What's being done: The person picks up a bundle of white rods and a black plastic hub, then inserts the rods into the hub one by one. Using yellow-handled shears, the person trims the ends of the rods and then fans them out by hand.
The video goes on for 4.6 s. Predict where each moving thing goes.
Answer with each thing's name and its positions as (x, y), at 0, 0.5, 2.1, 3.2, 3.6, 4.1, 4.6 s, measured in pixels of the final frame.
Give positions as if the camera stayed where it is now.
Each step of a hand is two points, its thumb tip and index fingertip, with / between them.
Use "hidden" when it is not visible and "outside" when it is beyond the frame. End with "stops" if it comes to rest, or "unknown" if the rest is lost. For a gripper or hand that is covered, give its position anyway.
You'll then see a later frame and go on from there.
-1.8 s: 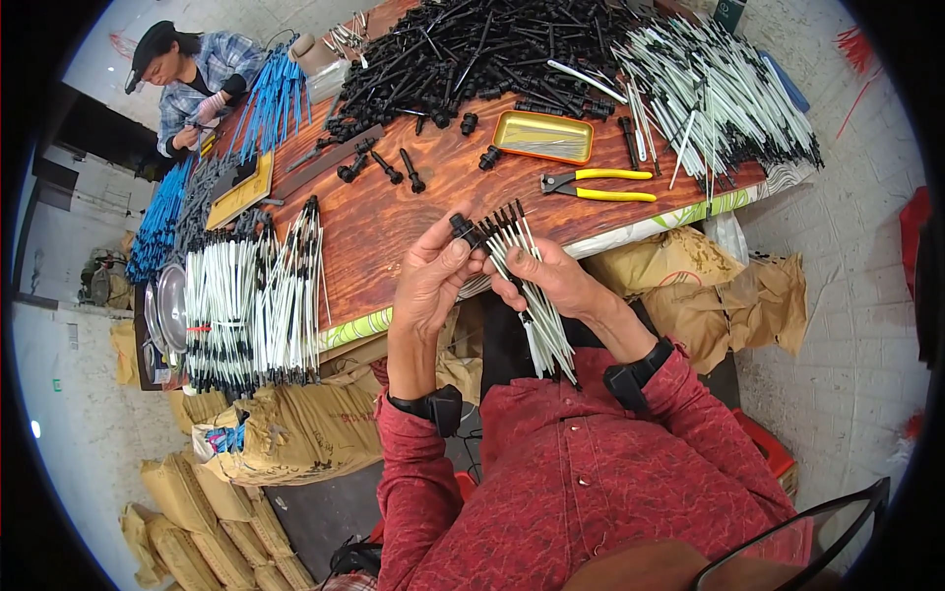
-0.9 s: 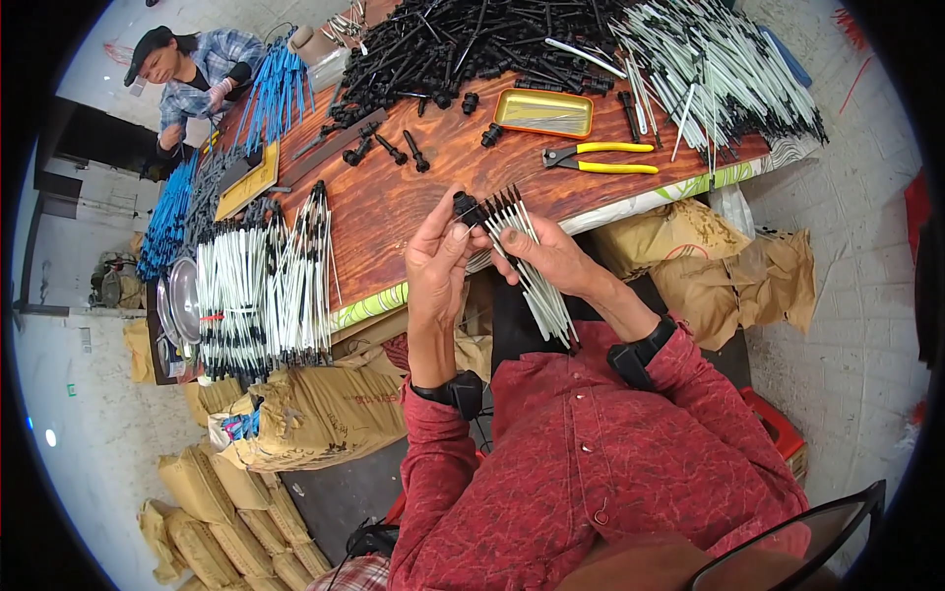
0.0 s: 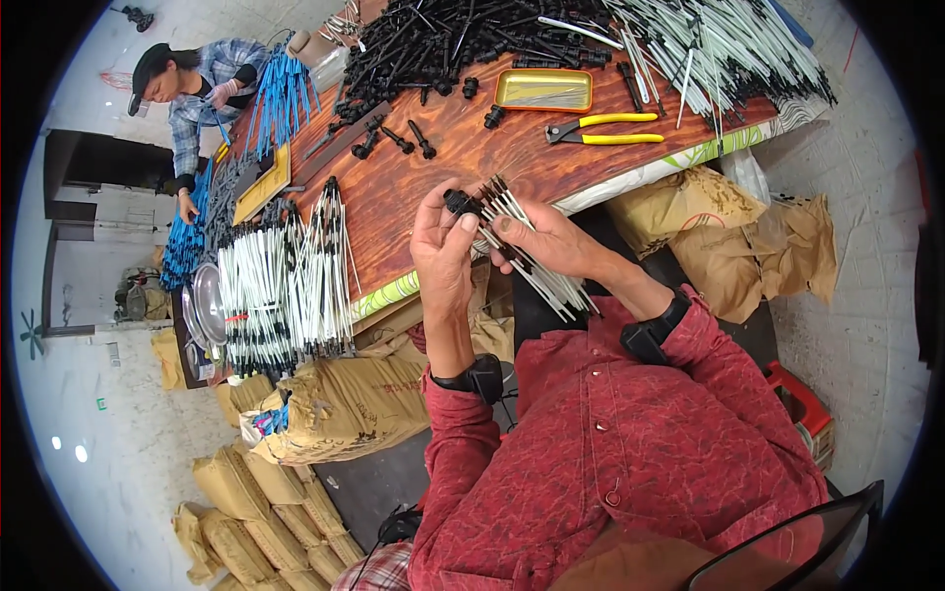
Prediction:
bundle of white rods: (534, 251) (533, 259) (504, 275) (504, 295) (509, 296) stops
black plastic hub: (461, 202) (460, 205) (459, 239) (457, 261) (462, 260) (466, 269) (472, 275)
left hand: (470, 215)/(455, 180) (463, 221)/(451, 187) (464, 255)/(458, 217) (456, 280)/(458, 243) (460, 282)/(461, 243) (461, 291)/(467, 254) (470, 295)/(469, 261)
right hand: (497, 217)/(482, 230) (495, 223)/(479, 242) (487, 256)/(501, 259) (480, 272)/(496, 273) (485, 271)/(499, 274) (487, 284)/(508, 279) (496, 291)/(518, 284)

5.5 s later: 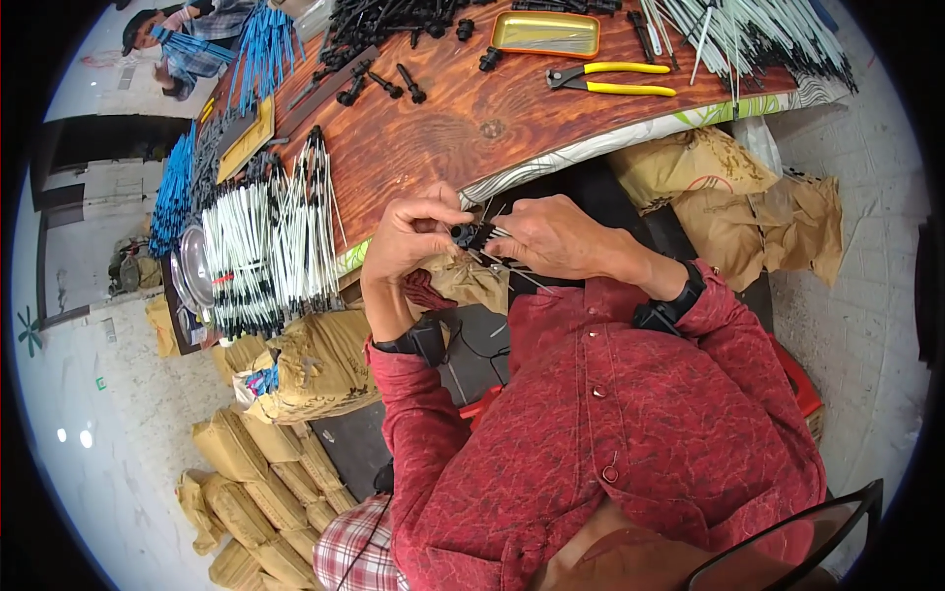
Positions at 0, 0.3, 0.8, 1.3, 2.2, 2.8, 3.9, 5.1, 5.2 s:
bundle of white rods: (502, 248) (500, 248) (502, 251) (515, 236) (514, 247) (518, 249) (523, 239) (522, 232) (521, 231)
black plastic hub: (467, 235) (466, 227) (467, 232) (477, 208) (472, 222) (473, 223) (472, 205) (469, 191) (469, 189)
left hand: (457, 256)/(463, 217) (461, 252)/(464, 208) (462, 247)/(468, 203) (472, 230)/(476, 191) (469, 249)/(474, 204) (470, 251)/(474, 201) (467, 227)/(466, 183) (469, 208)/(456, 168) (469, 209)/(455, 169)
right hand: (494, 253)/(504, 236) (495, 246)/(507, 232) (495, 246)/(507, 234) (503, 224)/(511, 219) (501, 234)/(513, 231) (502, 236)/(512, 233) (500, 219)/(512, 216) (494, 208)/(511, 205) (495, 207)/(510, 205)

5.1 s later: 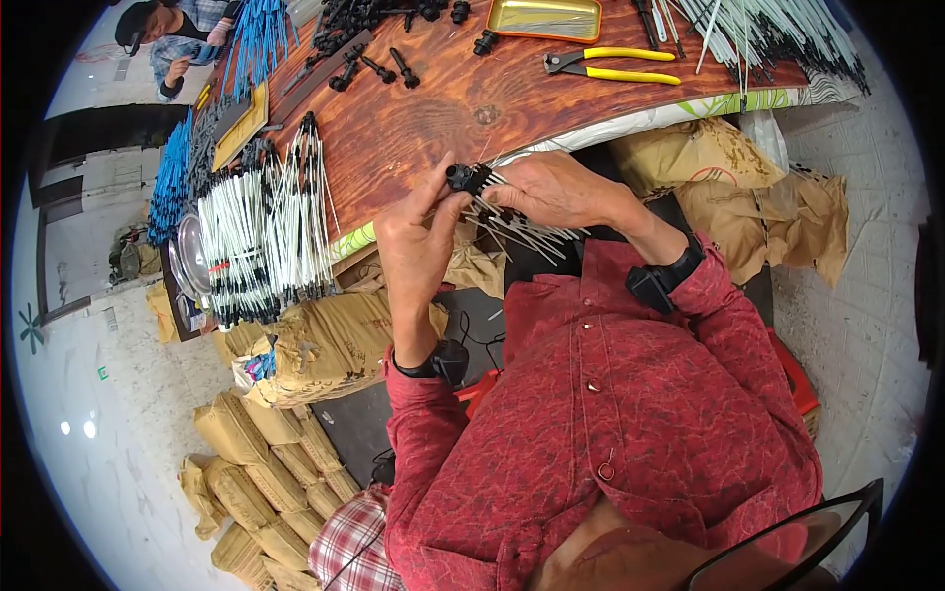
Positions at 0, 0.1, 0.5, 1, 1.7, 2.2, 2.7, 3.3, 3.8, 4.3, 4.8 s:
bundle of white rods: (517, 222) (516, 220) (511, 224) (496, 232) (492, 231) (492, 235) (492, 241) (487, 240) (489, 235) (470, 219) (459, 238)
black plastic hub: (464, 179) (463, 177) (447, 175) (432, 175) (438, 175) (438, 180) (436, 190) (434, 187) (440, 180) (431, 193) (415, 215)
left hand: (463, 197)/(450, 156) (463, 197)/(449, 156) (457, 190)/(444, 161) (438, 189)/(433, 164) (443, 189)/(436, 166) (442, 192)/(442, 166) (457, 201)/(441, 170) (452, 201)/(443, 171) (452, 190)/(450, 159) (453, 198)/(442, 167) (437, 221)/(424, 191)
right hand: (488, 197)/(507, 193) (489, 196)/(506, 193) (477, 198)/(493, 196) (467, 218)/(482, 205) (481, 205)/(490, 195) (480, 208)/(494, 201) (481, 214)/(493, 206) (473, 203)/(490, 202) (476, 207)/(495, 205) (466, 216)/(483, 213) (461, 238)/(480, 230)

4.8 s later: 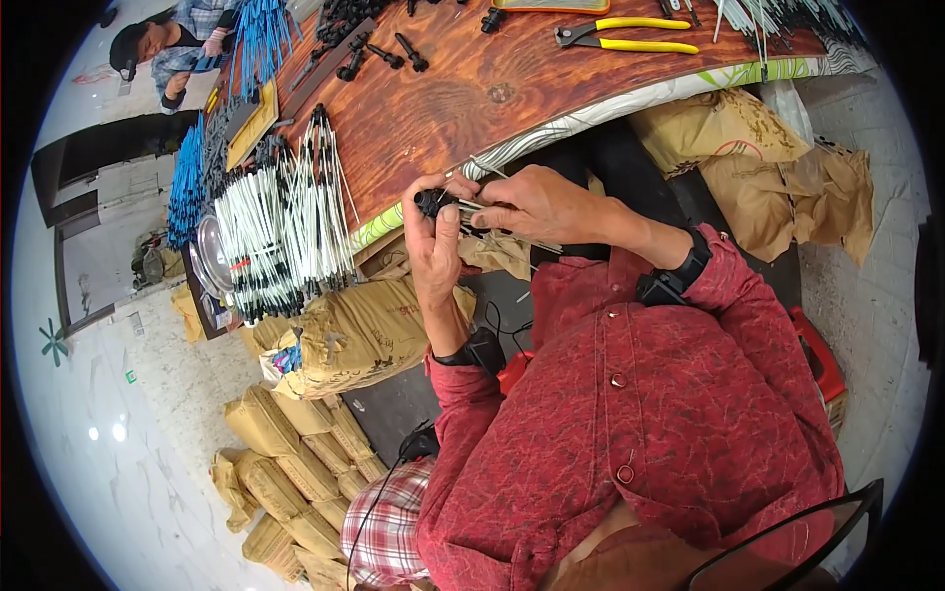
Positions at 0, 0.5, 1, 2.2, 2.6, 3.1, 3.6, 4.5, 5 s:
bundle of white rods: (478, 222) (479, 224) (480, 222) (520, 230) (526, 226) (529, 227) (529, 231) (527, 229) (532, 224)
black plastic hub: (431, 201) (430, 202) (435, 202) (457, 198) (467, 189) (468, 196) (465, 202) (463, 196) (473, 190)
left hand: (454, 206)/(439, 176) (453, 211)/(438, 177) (456, 207)/(441, 173) (480, 195)/(460, 163) (489, 187)/(474, 158) (495, 194)/(477, 155) (491, 201)/(472, 161) (488, 199)/(476, 168) (500, 195)/(486, 164)
right hand: (481, 222)/(501, 213) (484, 213)/(502, 207) (482, 209)/(476, 194) (492, 182)/(480, 168) (504, 180)/(496, 169) (500, 181)/(497, 165) (504, 190)/(507, 181) (511, 189)/(511, 179) (546, 134)/(546, 124)

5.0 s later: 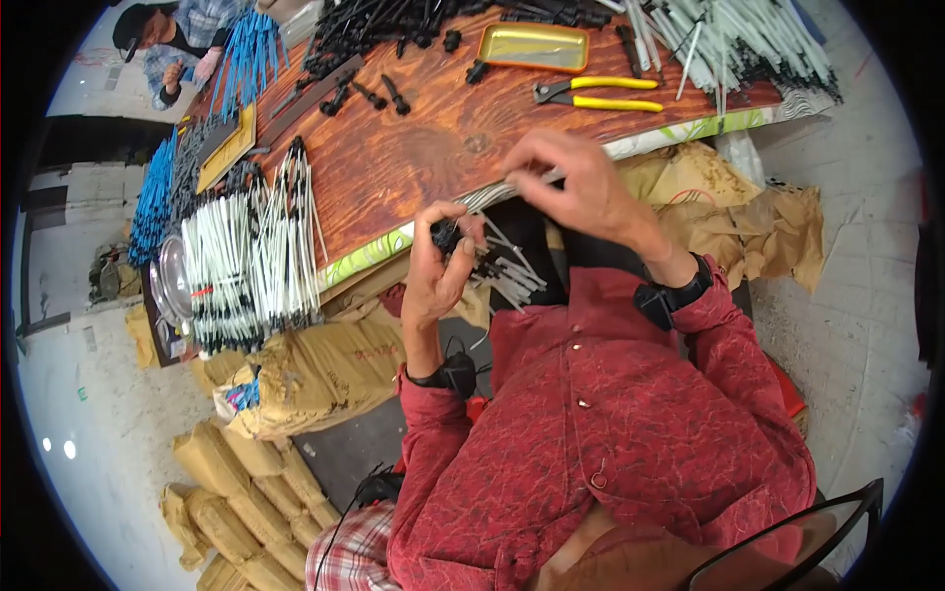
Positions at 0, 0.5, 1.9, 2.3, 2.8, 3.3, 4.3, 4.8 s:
bundle of white rods: (501, 269) (502, 268) (508, 271) (508, 270) (509, 272) (510, 277) (510, 287) (503, 279)
black plastic hub: (446, 235) (452, 233) (466, 230) (468, 227) (470, 229) (474, 236) (485, 242) (466, 236)
yellow-handled shears: (588, 93) (586, 92) (525, 187) (525, 185) (533, 194) (542, 206) (560, 253) (549, 230)
left hand: (471, 241)/(460, 210) (473, 239)/(467, 207) (484, 234)/(477, 196) (486, 231)/(479, 198) (490, 236)/(482, 198) (495, 247)/(493, 198) (508, 262)/(516, 222) (492, 248)/(493, 201)
right hand: (519, 185)/(520, 175) (598, 104)/(608, 87) (552, 186)/(537, 162) (556, 186)/(536, 158) (564, 199)/(561, 183) (551, 237)/(559, 205) (557, 250)/(612, 268) (602, 256)/(589, 202)

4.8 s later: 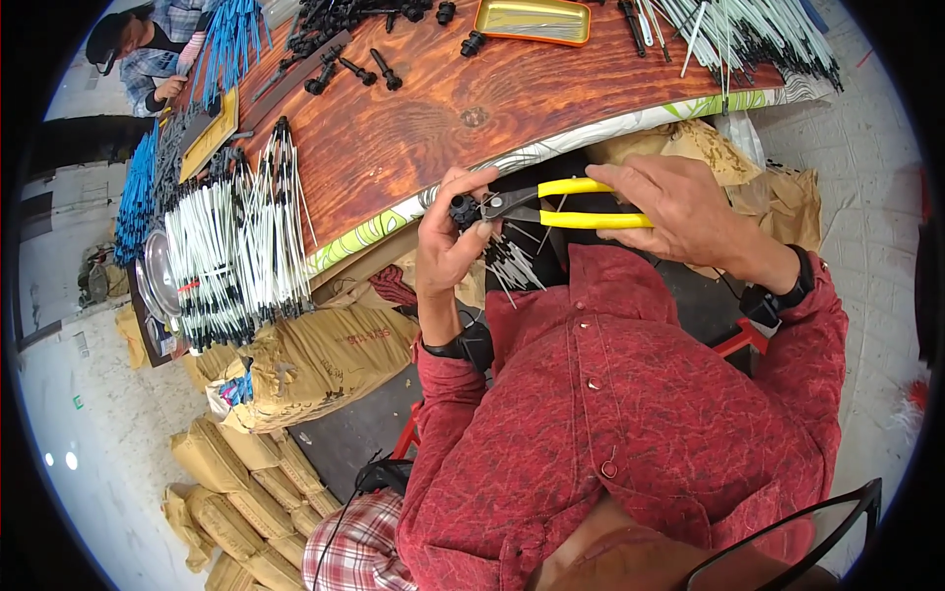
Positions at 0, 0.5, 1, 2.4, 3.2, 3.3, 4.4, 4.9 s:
yellow-handled shears: (554, 204) (563, 219) (555, 199) (555, 253) (562, 209) (558, 204) (522, 153) (524, 161)
left hand: (492, 224)/(492, 175) (505, 232)/(512, 190) (501, 222)/(499, 176) (497, 234)/(496, 201) (501, 226)/(489, 179) (501, 227)/(486, 181) (504, 212)/(488, 171) (502, 212)/(494, 187)
right hand: (607, 232)/(595, 176) (613, 225)/(603, 210) (610, 226)/(583, 164) (584, 223)/(586, 314) (586, 238)/(585, 235) (582, 234)/(576, 225) (519, 198)/(511, 186) (516, 199)/(516, 195)

